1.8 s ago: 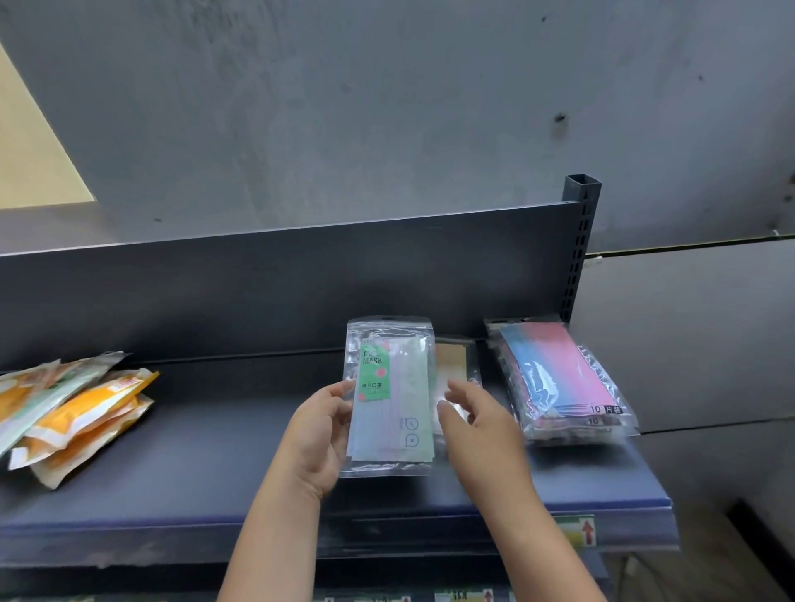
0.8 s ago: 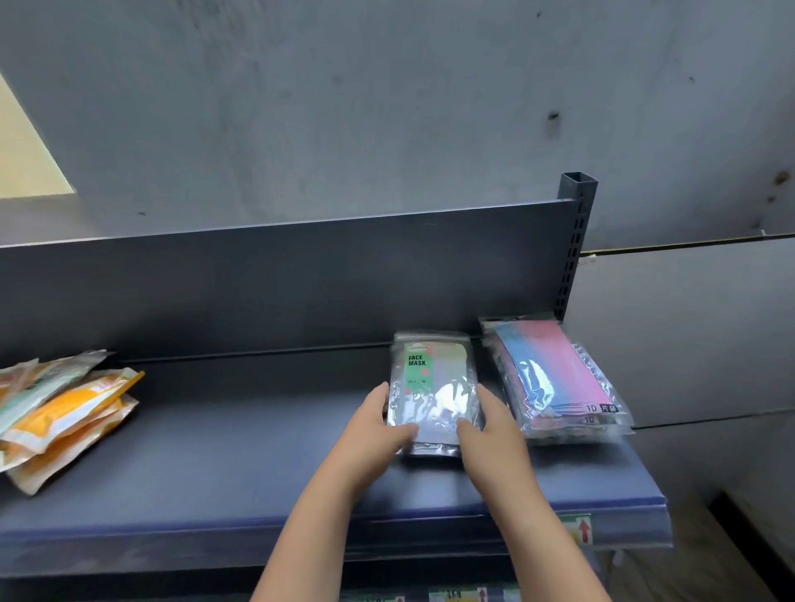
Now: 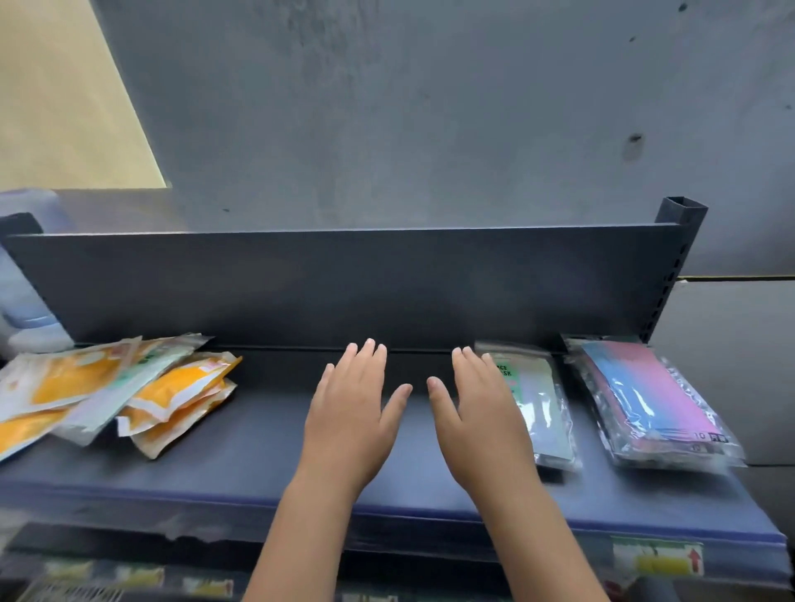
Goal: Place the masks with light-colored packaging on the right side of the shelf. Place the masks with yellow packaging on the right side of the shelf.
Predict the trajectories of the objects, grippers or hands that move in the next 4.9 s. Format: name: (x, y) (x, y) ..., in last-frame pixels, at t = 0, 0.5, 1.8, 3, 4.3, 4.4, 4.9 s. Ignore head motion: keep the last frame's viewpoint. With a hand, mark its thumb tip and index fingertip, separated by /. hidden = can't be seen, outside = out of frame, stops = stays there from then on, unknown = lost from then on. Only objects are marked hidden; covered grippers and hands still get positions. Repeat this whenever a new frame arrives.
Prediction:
clear pack of pale face masks with green label: (130, 382) (130, 382) (154, 390) (144, 392) (407, 418) (416, 404) (486, 375)
yellow and white mask pack: (72, 375) (72, 375) (108, 376) (97, 375) (242, 407) (252, 396) (333, 396)
left hand: (402, 380)/(378, 338) (280, 405)/(268, 364) (20, 384)/(18, 370) (28, 411)/(38, 362) (157, 394)/(157, 383) (194, 380)/(209, 368) unknown
right hand: (436, 377)/(460, 343) (317, 406)/(348, 374) (76, 398)/(127, 367) (56, 398)/(93, 379) (380, 456)/(372, 420) (392, 450)/(384, 406) (482, 408)/(488, 369)

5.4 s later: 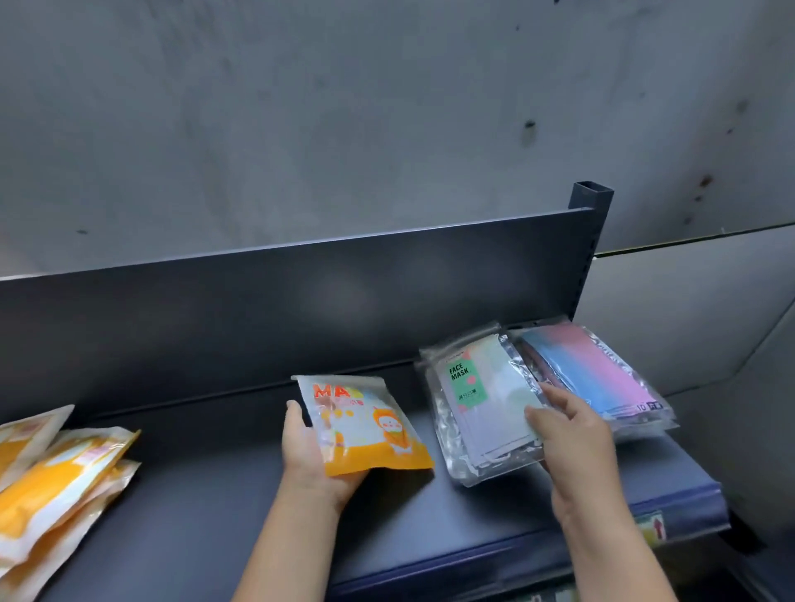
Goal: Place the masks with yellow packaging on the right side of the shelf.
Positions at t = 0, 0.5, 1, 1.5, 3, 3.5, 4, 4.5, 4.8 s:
clear pack of pale face masks with green label: (484, 402) (494, 397) (482, 403) (136, 446) stops
yellow and white mask pack: (363, 425) (380, 424) (388, 416) stops
yellow and white mask pack: (52, 487) (52, 487) (52, 487) (52, 487) (31, 489) (11, 489) (54, 445) (33, 425) (17, 442)
yellow and white mask pack: (20, 447) (20, 447) (20, 447) (20, 447) (20, 449) (41, 448) (46, 457) (49, 455) (31, 414)
left hand: (302, 398)/(357, 395) (354, 424)/(336, 403) (400, 434)/(370, 395) (371, 403)/(346, 365) outside outside (20, 478)/outside outside outside
right hand: (527, 409)/(536, 382) (530, 410)/(535, 385) (525, 427)/(526, 413) (425, 396)/(444, 358) outside/(63, 481) outside/(11, 493) (33, 461)/(78, 435) (9, 467)/(19, 454) outside/(3, 451)

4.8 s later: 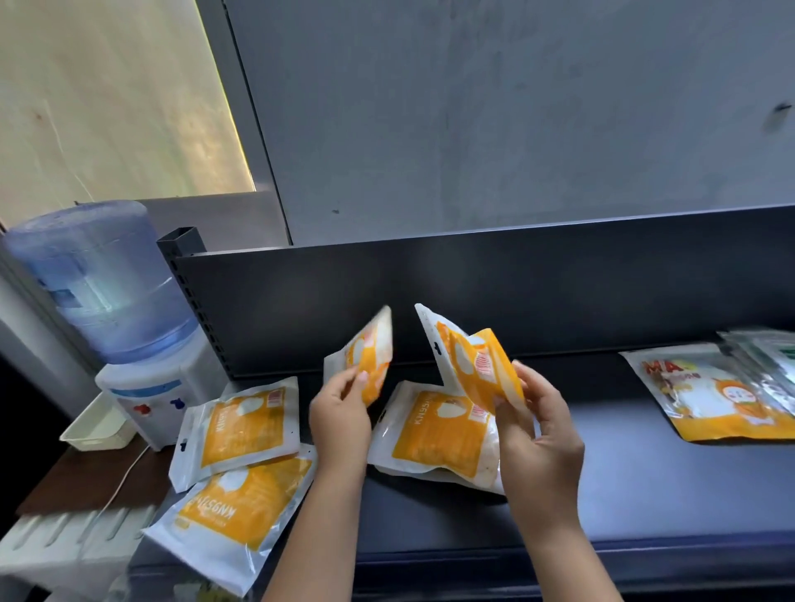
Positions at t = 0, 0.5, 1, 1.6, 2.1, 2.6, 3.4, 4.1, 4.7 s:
yellow and white mask pack: (475, 366) (423, 365) (512, 398) (753, 392) outside outside outside (701, 375) (699, 378)
yellow and white mask pack: (361, 356) (361, 388) (461, 456) (716, 410) outside outside (776, 390) hidden hidden
left hand: (357, 374)/(360, 365) (364, 362)/(403, 347) (453, 384)/(458, 378) (646, 385)/(642, 383) (735, 417)/(695, 389) (720, 421)/(701, 394) (754, 412)/(708, 393) (758, 420)/(719, 392) (735, 437)/(710, 376)
right hand: (494, 401)/(511, 367) (453, 425)/(440, 399) (581, 450)/(601, 388) outside outside outside outside outside/(794, 378) (781, 389)/(758, 381)

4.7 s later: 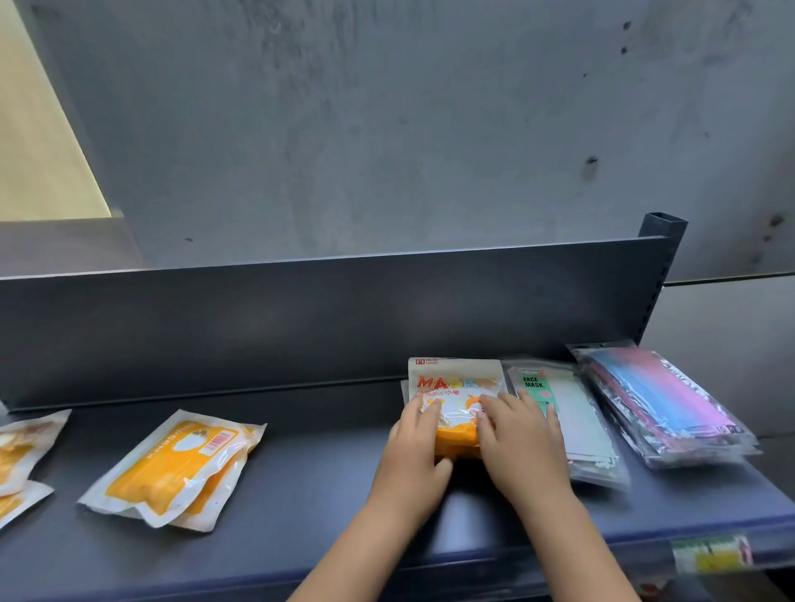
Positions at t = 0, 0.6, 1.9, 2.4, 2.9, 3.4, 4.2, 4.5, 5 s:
yellow and white mask pack: (457, 405) (452, 402) (470, 381) stops
yellow and white mask pack: (20, 452) (20, 452) (20, 452) (20, 452) (25, 453) outside outside outside (138, 397)
yellow and white mask pack: (15, 504) (15, 504) (15, 504) (15, 504) outside (62, 456) (127, 442) (155, 433) (314, 420)
left hand: (440, 462)/(438, 403) (448, 462)/(435, 397) (194, 429)/(184, 393) outside outside outside outside outside (119, 331)/(123, 326)
right hand: (483, 415)/(480, 407) (474, 403)/(472, 391) (202, 428)/(228, 395) outside outside outside (58, 448)/(47, 459) (79, 438)/(84, 427) (306, 417)/(290, 402)

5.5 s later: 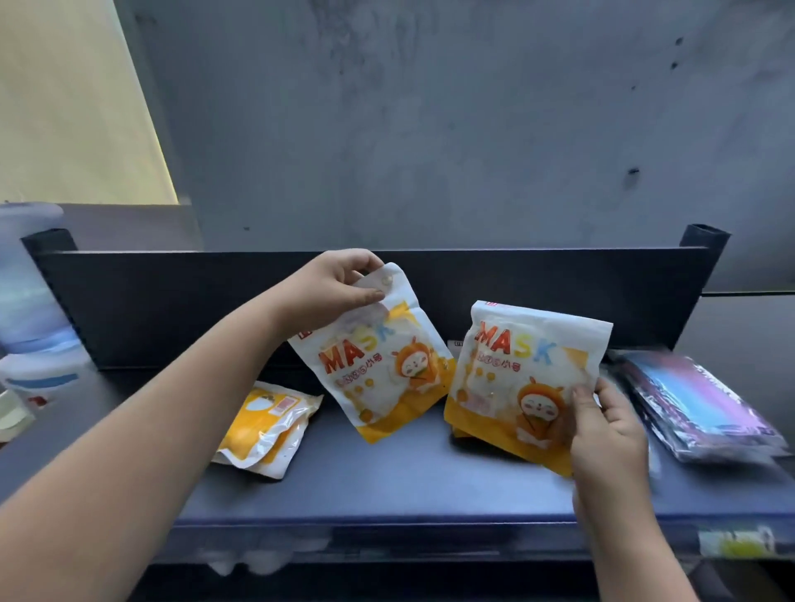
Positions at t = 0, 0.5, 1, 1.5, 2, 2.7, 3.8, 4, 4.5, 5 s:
yellow and white mask pack: (373, 354) (455, 352) (478, 371) (484, 372) hidden hidden hidden hidden hidden hidden
yellow and white mask pack: (527, 385) (572, 358) (566, 363) (556, 372) (504, 386) (502, 384) (521, 377) stops
yellow and white mask pack: (258, 425) (258, 425) (258, 425) (258, 425) (258, 425) (258, 425) (258, 425) (258, 425) (258, 425) (220, 421)
yellow and white mask pack: (286, 447) (286, 447) (286, 447) (286, 447) (286, 447) (286, 447) (286, 447) (286, 447) (286, 447) (249, 441)
left hand: (382, 292)/(387, 285) (472, 292)/(477, 286) (516, 318)/(513, 316) (474, 307)/(498, 304) (477, 340)/(473, 349) (490, 349)/(478, 347) (398, 372)/(373, 353) (375, 372)/(347, 357) (291, 385)/(276, 378) (215, 387)/(208, 417)
right hand: (581, 382)/(565, 369) (628, 353)/(612, 338) (620, 350)/(605, 339) (611, 357)/(594, 349) (559, 350)/(560, 338) (540, 354)/(544, 342) (429, 364)/(432, 337) (403, 376)/(407, 348) (347, 390)/(355, 386) (265, 392)/(271, 389)

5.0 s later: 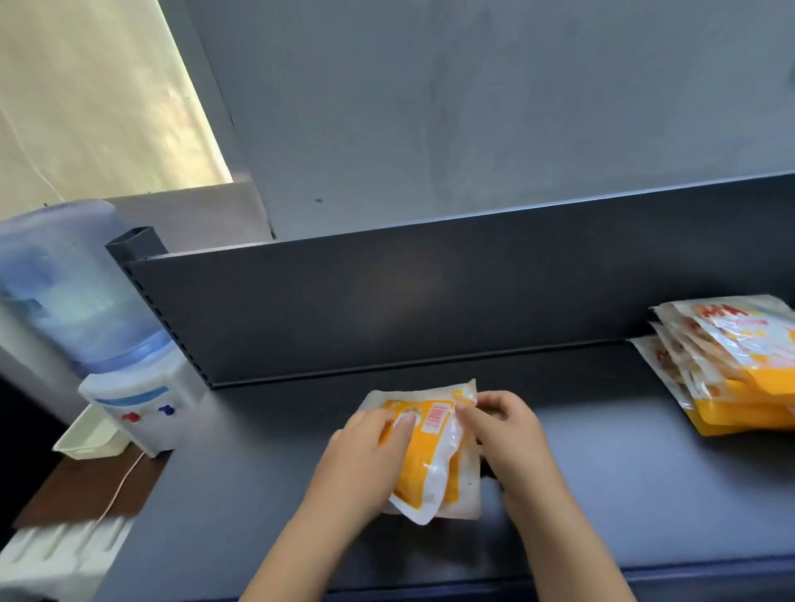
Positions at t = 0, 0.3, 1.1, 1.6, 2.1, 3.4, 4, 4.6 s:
yellow and white mask pack: (410, 449) (307, 427) (220, 435) (290, 429) outside outside outside outside
yellow and white mask pack: (457, 472) (397, 411) (361, 415) (449, 380) (766, 353) outside outside outside
left hand: (406, 411)/(403, 449) (334, 351)/(373, 370) (338, 435)/(334, 402) (343, 403)/(348, 391) (539, 391)/(528, 382) (746, 300)/(730, 296) (758, 290)/(700, 274) (718, 316)/(732, 326)
right hand: (460, 407)/(465, 402) (398, 394)/(405, 375) (403, 416)/(412, 404) (483, 400)/(479, 386) (745, 361)/(755, 335) outside outside outside

